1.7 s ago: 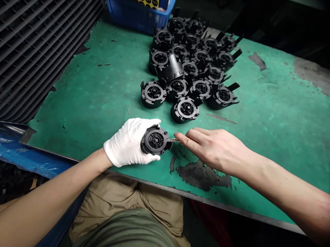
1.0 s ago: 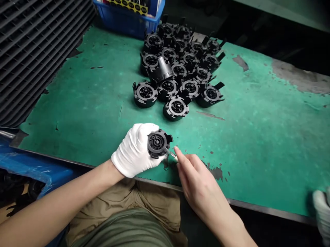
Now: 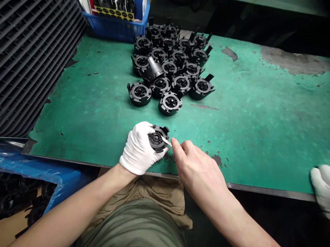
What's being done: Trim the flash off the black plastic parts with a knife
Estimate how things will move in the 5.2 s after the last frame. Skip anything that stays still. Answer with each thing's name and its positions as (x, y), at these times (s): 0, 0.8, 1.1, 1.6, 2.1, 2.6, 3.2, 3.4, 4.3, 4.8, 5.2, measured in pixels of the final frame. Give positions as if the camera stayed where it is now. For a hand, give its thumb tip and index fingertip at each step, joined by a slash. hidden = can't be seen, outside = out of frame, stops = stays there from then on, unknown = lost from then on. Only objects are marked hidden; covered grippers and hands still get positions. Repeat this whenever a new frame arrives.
small metal trimming knife: (169, 143) (186, 138) (181, 138) (177, 137) (175, 137) (175, 136) (175, 136) (174, 136) (184, 130) (273, 149) (247, 138)
black round plastic part: (157, 139) (158, 139) (161, 138) (160, 137) (161, 138) (160, 138) (161, 138) (161, 138) (161, 136) (249, 111) (237, 109)
left hand: (166, 145)/(153, 128) (159, 152)/(161, 123) (164, 155)/(168, 118) (163, 151)/(170, 121) (165, 151)/(170, 122) (165, 150)/(170, 122) (166, 150)/(169, 124) (165, 151)/(169, 124) (166, 153)/(168, 119) (156, 135)/(153, 110) (146, 130)/(145, 114)
right hand: (186, 156)/(175, 141) (191, 145)/(184, 137) (185, 142)/(179, 134) (192, 137)/(181, 133) (193, 133)/(177, 132) (189, 131)/(176, 131) (189, 133)/(176, 131) (187, 130)/(173, 131) (185, 134)/(180, 130) (225, 135)/(224, 130) (230, 130)/(224, 125)

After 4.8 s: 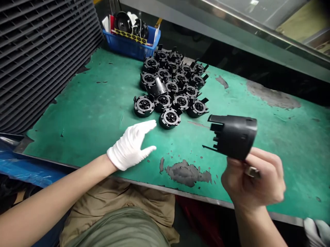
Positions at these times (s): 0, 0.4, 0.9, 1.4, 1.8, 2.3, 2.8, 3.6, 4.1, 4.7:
small metal trimming knife: (252, 172) (233, 159) (188, 153) (173, 161) (163, 160) (160, 154) (163, 148) (166, 144) (162, 142) (162, 142)
black round plastic part: (235, 137) (226, 133) (165, 151) (145, 150) (144, 151) (144, 148) (144, 150) (148, 149) stops
left hand: (155, 147)/(156, 125) (146, 141)/(146, 126) (160, 169)/(151, 130) (146, 175)/(141, 133) (152, 172)/(145, 140) (150, 164)/(144, 136) (151, 170)/(145, 138) (144, 161)/(151, 132) (152, 167)/(152, 135) (153, 165)/(152, 139)
right hand: (215, 155)/(215, 150) (220, 150)/(215, 145) (183, 153)/(179, 163) (165, 163)/(161, 151) (161, 163)/(157, 150) (160, 159)/(155, 148) (167, 153)/(163, 144) (174, 146)/(166, 141) (172, 141)/(165, 141) (174, 141)/(166, 144)

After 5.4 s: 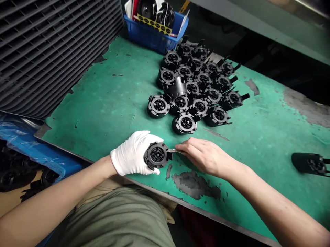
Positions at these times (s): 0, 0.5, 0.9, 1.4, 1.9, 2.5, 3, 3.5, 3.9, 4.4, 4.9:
small metal trimming knife: (176, 150) (180, 154) (190, 157) (184, 157) (189, 159) (167, 169) (146, 163) (148, 160) (145, 161) (148, 161) (147, 157)
black round plastic part: (157, 155) (156, 150) (152, 147) (152, 148) (161, 161) (139, 153) stops
left hand: (161, 174)/(162, 142) (159, 166)/(160, 131) (146, 155)/(144, 131) (140, 159)/(146, 133) (157, 179)/(151, 150) (140, 165)/(152, 138) (137, 163)/(150, 142) (132, 165)/(150, 141) (134, 162)/(148, 140) (135, 160)/(147, 140) (136, 164)/(145, 141)
right hand: (187, 152)/(178, 149) (179, 158)/(176, 149) (184, 159)/(183, 150) (181, 161)/(179, 152) (187, 163)/(184, 154) (173, 177)/(167, 167) (158, 175)/(150, 168) (154, 167)/(153, 171) (157, 174)/(154, 175) (151, 164)/(154, 173) (157, 167)/(153, 165)

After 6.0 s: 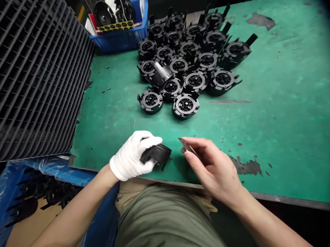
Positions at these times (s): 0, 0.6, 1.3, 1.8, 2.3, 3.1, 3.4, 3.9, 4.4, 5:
small metal trimming knife: (189, 148) (162, 144) (161, 145) (161, 143) (162, 147) (162, 146) (163, 148) (162, 176) (167, 152) (163, 189)
black round plastic part: (157, 155) (152, 151) stops
left hand: (152, 157)/(159, 141) (149, 155)/(149, 141) stops
right hand: (186, 155)/(182, 142) (173, 150)/(167, 144) (173, 151)/(166, 145) (175, 150)/(165, 145) (178, 152)/(167, 146) (173, 151)/(169, 148) (174, 153)/(170, 149) (172, 176)/(167, 172) (170, 155)/(165, 145) (167, 182)/(158, 169)

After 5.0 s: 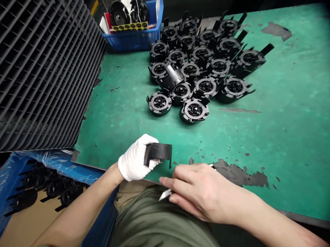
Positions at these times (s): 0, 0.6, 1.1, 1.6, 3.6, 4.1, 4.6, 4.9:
small metal trimming knife: (167, 194) (170, 156) (172, 166) (176, 146) hidden (235, 94) (247, 84) (254, 90)
black round plastic part: (158, 152) (158, 152) (158, 152) (157, 158) (19, 211) hidden hidden hidden
left hand: (157, 158)/(156, 144) (155, 158)/(156, 143) (156, 158)/(155, 143) (158, 145)/(164, 143) (12, 204)/(13, 206) unknown
right hand: (172, 187)/(163, 173) (176, 158)/(179, 164) (178, 170)/(180, 173) (181, 149)/(177, 147) unknown

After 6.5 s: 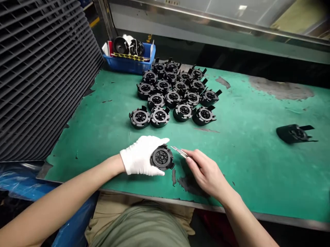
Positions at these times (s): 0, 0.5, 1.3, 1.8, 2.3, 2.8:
small metal trimming knife: (181, 152) (176, 160) (174, 160) (171, 160) (168, 166) (175, 154)
left hand: (163, 176)/(167, 140) (161, 179)/(165, 144) (162, 182)/(165, 147) (162, 182)/(165, 147) (163, 182)/(166, 147) (154, 162)/(163, 144)
right hand: (188, 160)/(181, 152) (184, 167)/(180, 160) (183, 166)/(178, 159) (180, 166)/(175, 159) (184, 171)/(172, 163) (185, 155)/(178, 150)

